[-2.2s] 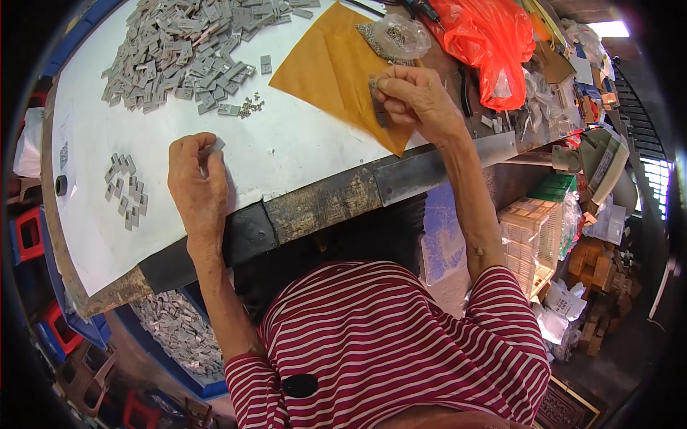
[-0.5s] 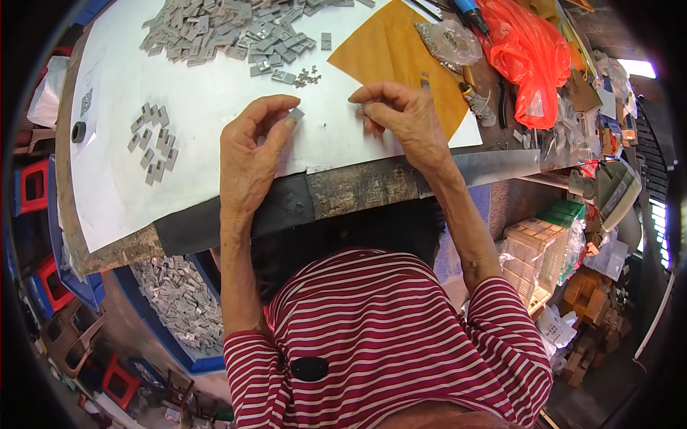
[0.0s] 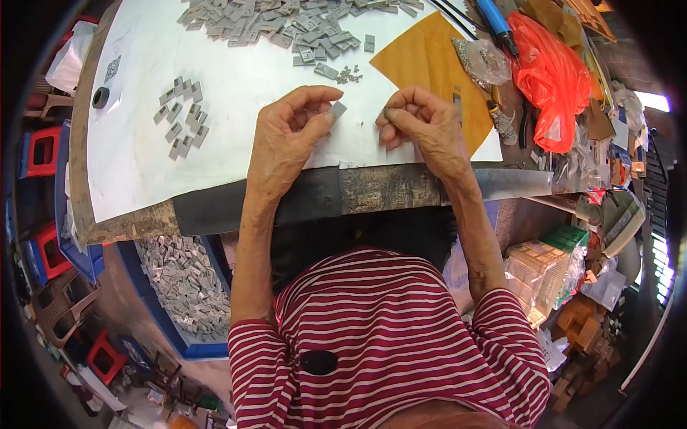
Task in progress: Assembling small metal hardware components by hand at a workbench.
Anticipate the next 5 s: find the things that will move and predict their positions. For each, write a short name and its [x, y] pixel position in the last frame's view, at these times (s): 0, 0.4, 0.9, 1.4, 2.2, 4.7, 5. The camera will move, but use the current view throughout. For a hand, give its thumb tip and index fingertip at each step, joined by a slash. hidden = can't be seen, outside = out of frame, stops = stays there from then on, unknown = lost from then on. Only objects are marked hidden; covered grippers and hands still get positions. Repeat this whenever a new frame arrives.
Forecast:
gray rectangular plate: [336, 110] [328, 110] [334, 114] [337, 113] [342, 118] [212, 91] [209, 89]
tiny metal clip: [384, 110] [375, 110] [371, 114] [354, 115] [350, 118] hidden hidden
left hand: [333, 116]/[338, 98] [327, 107]/[329, 95] [326, 107]/[326, 99] [326, 108]/[329, 99] [334, 114]/[336, 108] [211, 96]/[206, 91] [220, 87]/[218, 75]
right hand: [391, 111]/[388, 109] [381, 108]/[376, 109] [375, 113]/[375, 112] [361, 114]/[359, 111] [356, 119]/[356, 116] [363, 140]/[351, 137] [368, 142]/[357, 137]

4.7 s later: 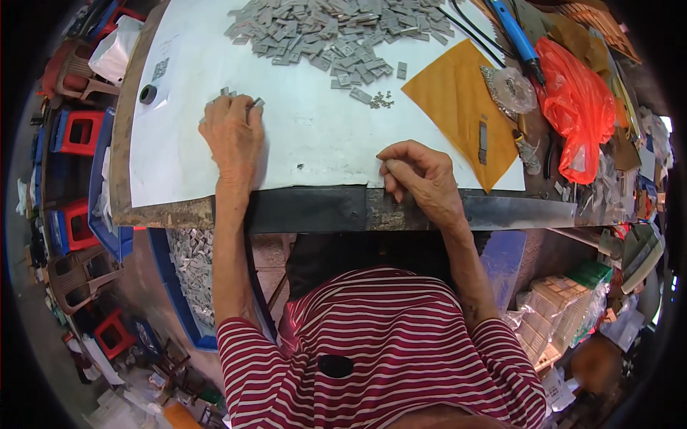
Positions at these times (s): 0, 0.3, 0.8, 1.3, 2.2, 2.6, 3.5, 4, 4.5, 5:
gray rectangular plate: [361, 95] [361, 95] [355, 101] [350, 107] [352, 111] [377, 124] [419, 143] [421, 144] [405, 142] [402, 138]
tiny metal clip: hidden hidden hidden hidden hidden [491, 113] [425, 140] [426, 135] [425, 134] [418, 142]
left hand: [256, 108]/[251, 103] [265, 101]/[263, 90] [346, 101]/[358, 91] [340, 111]/[343, 100] [345, 119]/[348, 101] [374, 131]/[379, 111] [413, 143]/[410, 141] [414, 147]/[414, 138] [405, 142]/[404, 130] [397, 133]/[395, 127]
right hand: [391, 163]/[381, 159] [396, 165]/[387, 159] [453, 171]/[446, 164] [494, 122]/[495, 115] [487, 116]/[491, 112] [497, 115]/[494, 118] [431, 141]/[427, 146] [432, 136]/[429, 138] [430, 135]/[427, 133] [425, 146]/[420, 139]

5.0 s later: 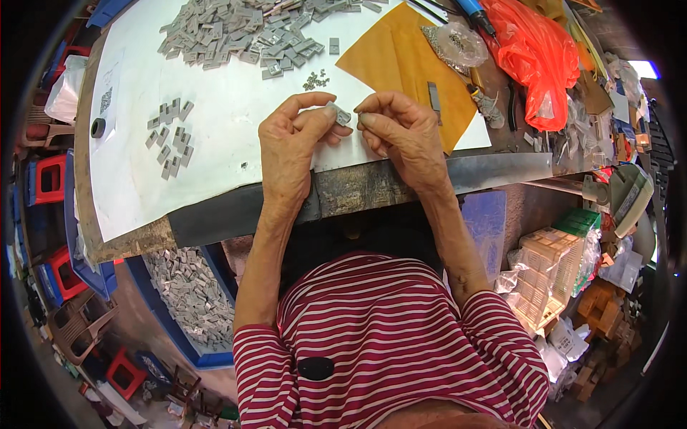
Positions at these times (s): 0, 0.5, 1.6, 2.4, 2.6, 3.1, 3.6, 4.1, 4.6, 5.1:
gray rectangular plate: [339, 114] [352, 114] [355, 132] [329, 128] [265, 117] [201, 114] [196, 106] [193, 107] stops
tiny metal clip: [359, 114] [362, 114] [359, 130] hidden hidden hidden hidden hidden hidden hidden
left hand: [333, 110]/[332, 104] [345, 120]/[344, 111] [344, 130]/[352, 123] [324, 137]/[322, 122] [266, 125]/[261, 116] [202, 121]/[197, 117] [192, 115]/[188, 114] [196, 111]/[193, 104] [288, 103]/[290, 96] [312, 51]/[317, 44]
right hand: [367, 117]/[360, 111] [371, 116]/[365, 108] [363, 133]/[363, 129] [349, 119]/[340, 118] [355, 119]/[341, 117] [371, 130]/[357, 127] [377, 141]/[366, 137] [437, 128]/[430, 121] [437, 88]/[437, 81] [436, 90]/[437, 85]

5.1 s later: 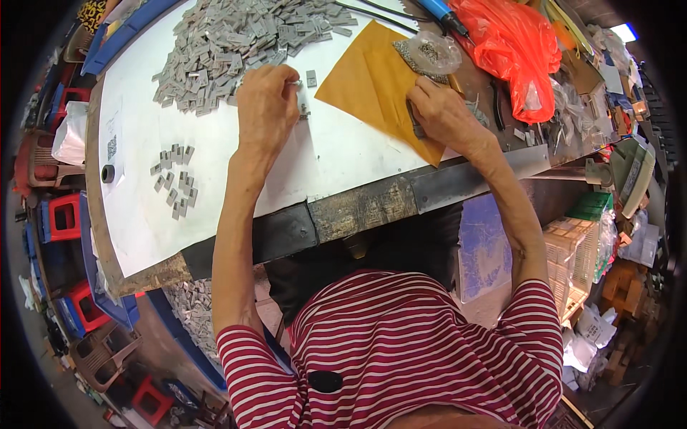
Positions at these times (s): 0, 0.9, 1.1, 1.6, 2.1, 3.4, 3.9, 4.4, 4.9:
gray rectangular plate: [311, 78] [318, 92] [320, 96] [333, 147] [333, 151] [339, 161] stops
tiny metal clip: hidden [414, 97] [411, 104] [362, 138] [348, 147] [349, 158] [353, 156] [349, 165] [345, 163]
left hand: [290, 87]/[294, 80] [311, 85]/[309, 77] [318, 92]/[313, 84] [323, 148]/[324, 138] [324, 151]/[324, 143] [335, 165]/[334, 150] [332, 157]/[336, 157] [335, 159]/[342, 167] [333, 158]/[341, 167]
right hand: [417, 103]/[416, 98] [421, 101]/[422, 100] [421, 105]/[419, 108] [372, 136]/[366, 134] [355, 148]/[352, 144] [353, 158]/[350, 151] [360, 156]/[356, 151] [356, 162]/[354, 154] [350, 164]/[350, 160]

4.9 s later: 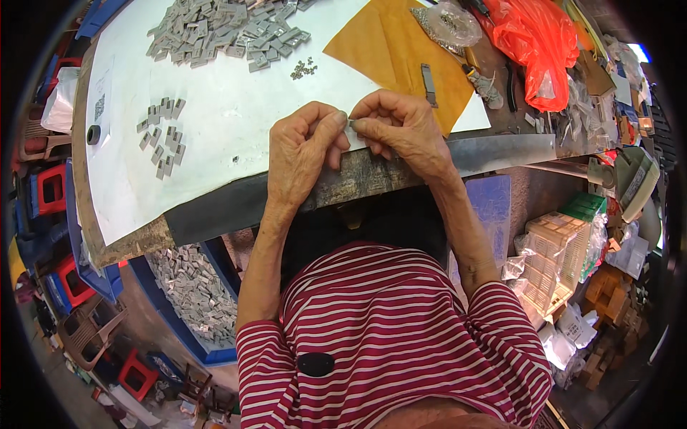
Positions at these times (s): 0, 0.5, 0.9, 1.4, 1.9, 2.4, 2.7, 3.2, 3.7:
gray rectangular plate: [348, 123] [341, 117] [340, 115] [338, 112] [337, 110] [341, 115] [335, 110] [241, 112] [216, 124]
tiny metal clip: [352, 122] [344, 115] [347, 110] [345, 110] [344, 109] [348, 113] [341, 108] [252, 105] [223, 120]
left hand: [340, 115]/[347, 126] [331, 110]/[341, 122] [338, 123]/[339, 108] [334, 123]/[332, 106] [332, 122]/[329, 107] [339, 126]/[333, 112] [331, 123]/[326, 109] [251, 117]/[246, 111] [221, 132]/[214, 125]
right hand: [358, 124]/[357, 120] [348, 117]/[345, 112] [351, 111]/[348, 108] [354, 106]/[344, 105] [355, 103]/[342, 102] [352, 103]/[343, 104] [352, 104]/[339, 100] [355, 111]/[345, 106] [357, 110]/[345, 106]

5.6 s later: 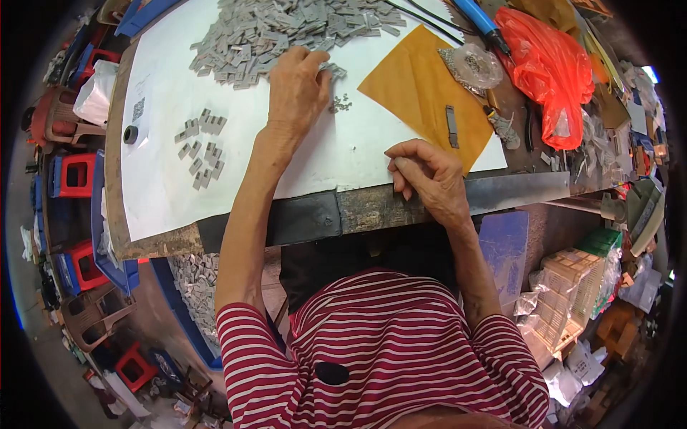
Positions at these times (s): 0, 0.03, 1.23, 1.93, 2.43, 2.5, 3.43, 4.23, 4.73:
gray rectangular plate: hidden hidden [333, 131] [341, 152] [352, 152] [355, 152] [367, 152] [374, 158] [374, 158]
tiny metal clip: hidden hidden hidden hidden [449, 112] [442, 121] [383, 149] [383, 156] [382, 156]
left hand: [327, 73]/[327, 62] [329, 73]/[330, 61] [328, 136]/[338, 116] [335, 156]/[346, 138] [355, 159]/[358, 139] [359, 158]/[361, 141] [367, 158]/[372, 143] [369, 158]/[377, 148] [370, 158]/[378, 149]
right hand: [399, 161]/[388, 156] [402, 162]/[391, 157] [455, 109]/[456, 104] [459, 114]/[459, 110] [456, 117]/[457, 116] [448, 123]/[446, 125] [390, 149]/[387, 148] [390, 157]/[387, 150] [389, 158]/[386, 152]

